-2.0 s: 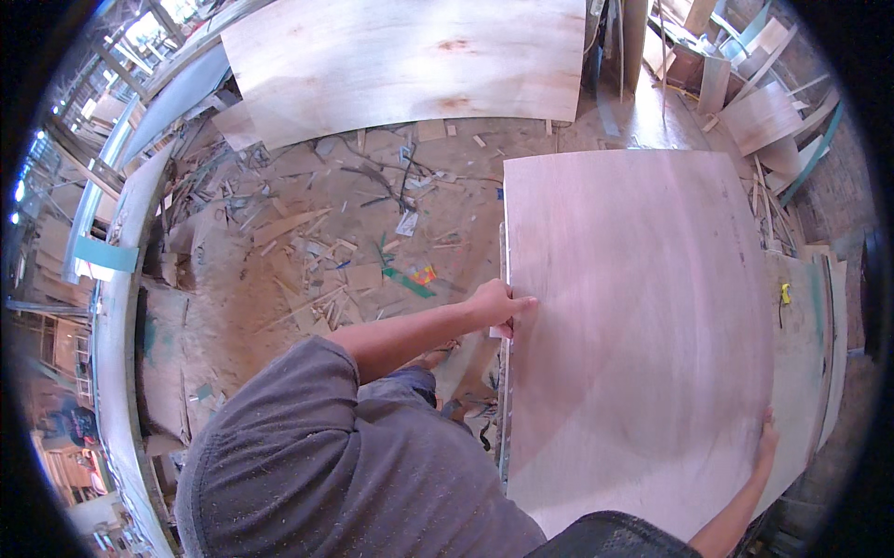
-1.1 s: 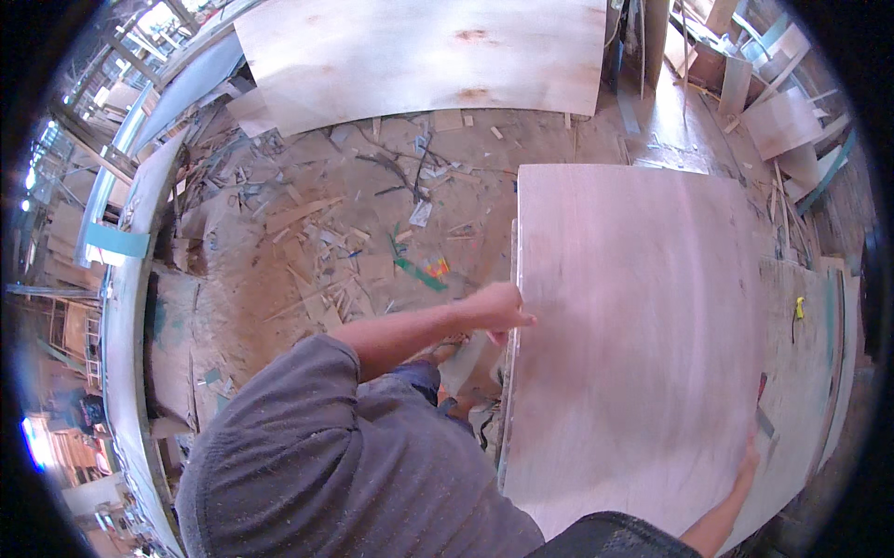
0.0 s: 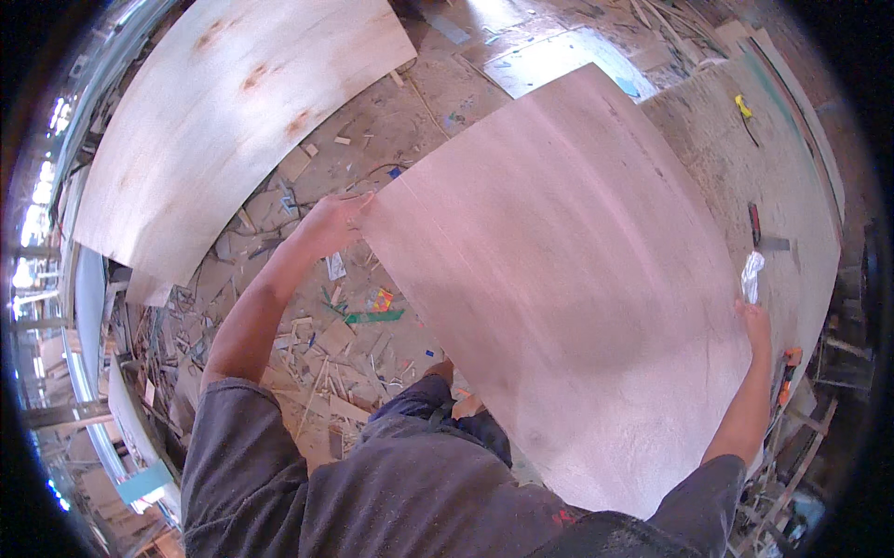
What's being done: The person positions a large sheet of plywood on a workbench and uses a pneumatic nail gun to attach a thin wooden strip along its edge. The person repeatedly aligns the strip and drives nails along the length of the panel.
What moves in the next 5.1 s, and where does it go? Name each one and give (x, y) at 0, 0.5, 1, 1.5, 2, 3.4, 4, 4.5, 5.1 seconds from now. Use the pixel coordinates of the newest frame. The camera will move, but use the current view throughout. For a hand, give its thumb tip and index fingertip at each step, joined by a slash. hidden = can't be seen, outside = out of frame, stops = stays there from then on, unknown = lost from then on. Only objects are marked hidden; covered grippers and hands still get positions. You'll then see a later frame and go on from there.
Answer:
large pinkish plywood sheet: (576, 286) (564, 284) (618, 351) (644, 387) (638, 386) (620, 358) (631, 379) (642, 405) (650, 427)
left hand: (361, 233)/(372, 193) (350, 234)/(363, 200) (356, 211)/(370, 179) (351, 193)/(360, 168) (347, 194)/(360, 158) (345, 207)/(362, 176) (339, 195)/(350, 163) (392, 182)/(401, 126) (661, 409)/(683, 376)
right hand: (739, 302)/(742, 312) (728, 298)/(733, 305) (631, 432)/(658, 436) (609, 537)/(614, 543) (630, 551)/(632, 552) outside/(642, 556) outside outside (691, 517)/(698, 510)

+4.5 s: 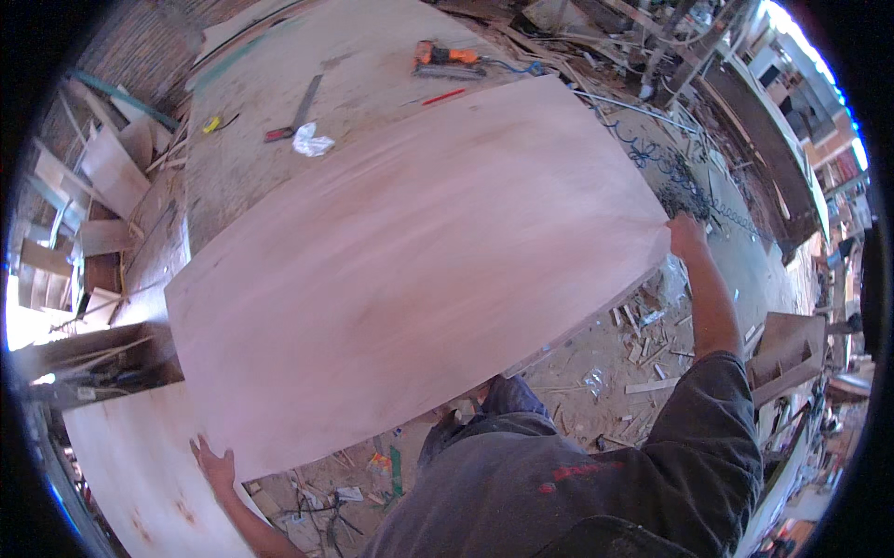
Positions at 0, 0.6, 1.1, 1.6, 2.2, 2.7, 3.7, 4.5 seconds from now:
large pinkish plywood sheet: (412, 272) (474, 239) (456, 238) stops
orange pneumatic nail gun: (446, 60) (446, 60) (446, 60) (450, 63) (648, 87) (740, 301) (589, 487) (362, 445)
left hand: (229, 450)/(196, 434) (433, 240)/(391, 222) (466, 230)/(424, 204) (479, 220)/(430, 199) (462, 223)/(418, 199) (482, 230)/(458, 222) (552, 495)/(550, 468) (305, 513)/(319, 503)
right hand: (680, 239)/(668, 226) (611, 157)/(602, 148) (491, 56)/(487, 46) (469, 65)/(469, 57) (665, 111)/(671, 100) (752, 314)/(754, 308) (614, 470)/(601, 468) (434, 418)/(388, 412)

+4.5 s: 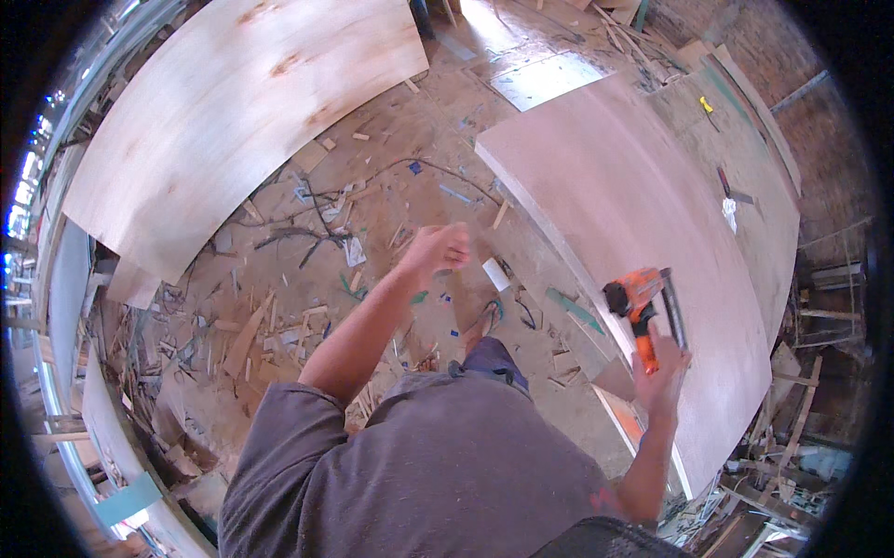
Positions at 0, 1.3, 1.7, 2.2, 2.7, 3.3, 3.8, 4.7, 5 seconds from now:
large pinkish plywood sheet: (643, 244) (614, 199) (621, 186) stops
orange pneumatic nail gun: (644, 310) (662, 242) stops
left hand: (463, 227)/(466, 241) (488, 159)/(504, 171) stops
right hand: (638, 360)/(653, 324) (579, 213)/(594, 187) (493, 167)/(493, 149) stops

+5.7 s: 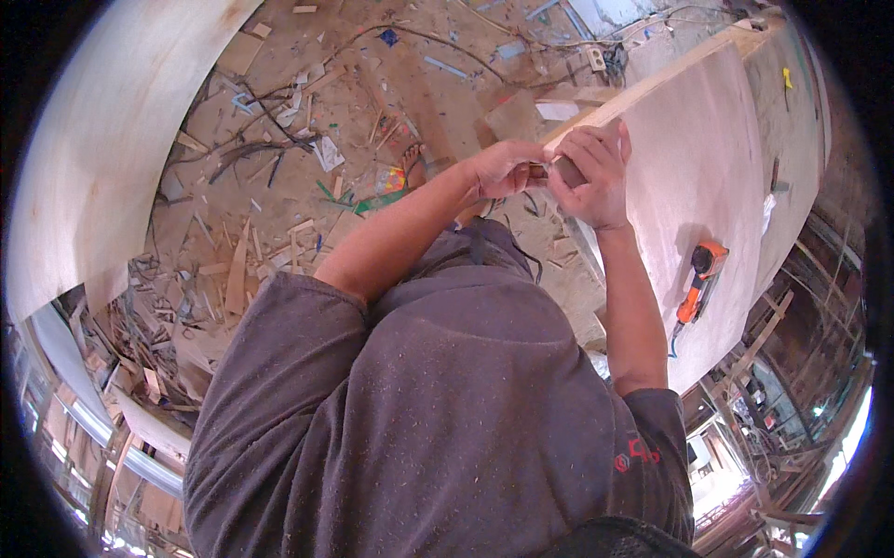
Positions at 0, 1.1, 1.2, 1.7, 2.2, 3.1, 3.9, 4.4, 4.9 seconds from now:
large pinkish plywood sheet: (691, 195) (685, 200) (678, 188) (654, 192) (669, 202) (673, 217) (673, 219) (682, 219) (676, 211)
orange pneumatic nail gun: (701, 276) (701, 276) (701, 276) (703, 264) (669, 321) (603, 231) (607, 238) (609, 236) (693, 232)
left hand: (549, 150)/(564, 155) (556, 149)/(561, 151) (555, 150)/(548, 142) (539, 132)/(525, 108) (546, 156)/(542, 148) (549, 162)/(539, 156) (549, 163)/(541, 154) (540, 163)/(535, 154) (542, 138)/(546, 141)
right hand: (557, 170)/(560, 151) (562, 174)/(574, 143) (636, 199)/(674, 180) (686, 266)/(708, 264) (648, 322)/(674, 312) (572, 237)/(592, 237) (580, 249)/(594, 243) (583, 254)/(598, 245) (668, 242)/(706, 228)

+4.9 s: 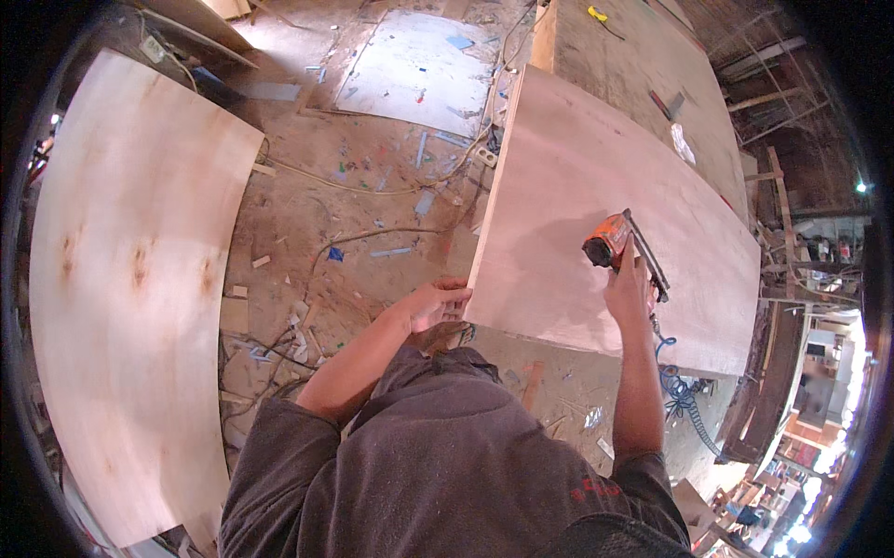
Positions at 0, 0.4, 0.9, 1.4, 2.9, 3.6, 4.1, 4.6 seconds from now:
large pinkish plywood sheet: (622, 230) (605, 243) (596, 251) (590, 245) (608, 220) stops
left hand: (467, 290)/(475, 286) (452, 295)/(465, 289) (446, 291)/(460, 287) (411, 284)/(427, 274) (555, 389)/(555, 389) (440, 425)/(445, 425) (422, 381)/(427, 380) (441, 370)/(445, 369)
right hand: (615, 278)/(634, 237) (597, 285)/(621, 248) (593, 333)/(618, 309) (598, 353)/(603, 336) (698, 354)/(700, 347) (631, 360)/(634, 352) (623, 343)/(625, 335) (620, 354)/(624, 347)

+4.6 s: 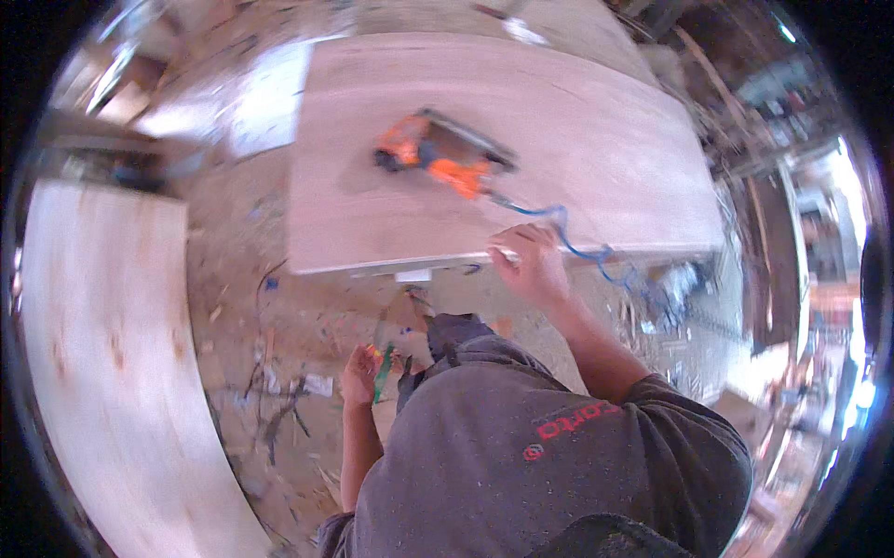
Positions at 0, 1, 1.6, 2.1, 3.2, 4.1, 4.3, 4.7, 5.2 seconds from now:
large pinkish plywood sheet: (503, 153) (503, 153) (503, 153) (573, 151) (534, 143) (526, 153) (527, 154) (528, 149) (498, 140)
left hand: (356, 347)/(365, 347) (531, 313)/(527, 319) (562, 279)/(566, 287) (564, 269)/(563, 264) (497, 257)/(489, 258) (423, 243)/(405, 254) (423, 244)/(404, 254) (423, 243)/(408, 254) (396, 254)/(377, 269)
right hand: (496, 252)/(496, 242) (701, 303)/(709, 288) (703, 253)/(708, 222) (700, 223)/(696, 211) (691, 215)/(688, 221) (667, 202)/(667, 207) (665, 199)/(666, 204) (663, 193)/(663, 197) (683, 148)/(687, 144)

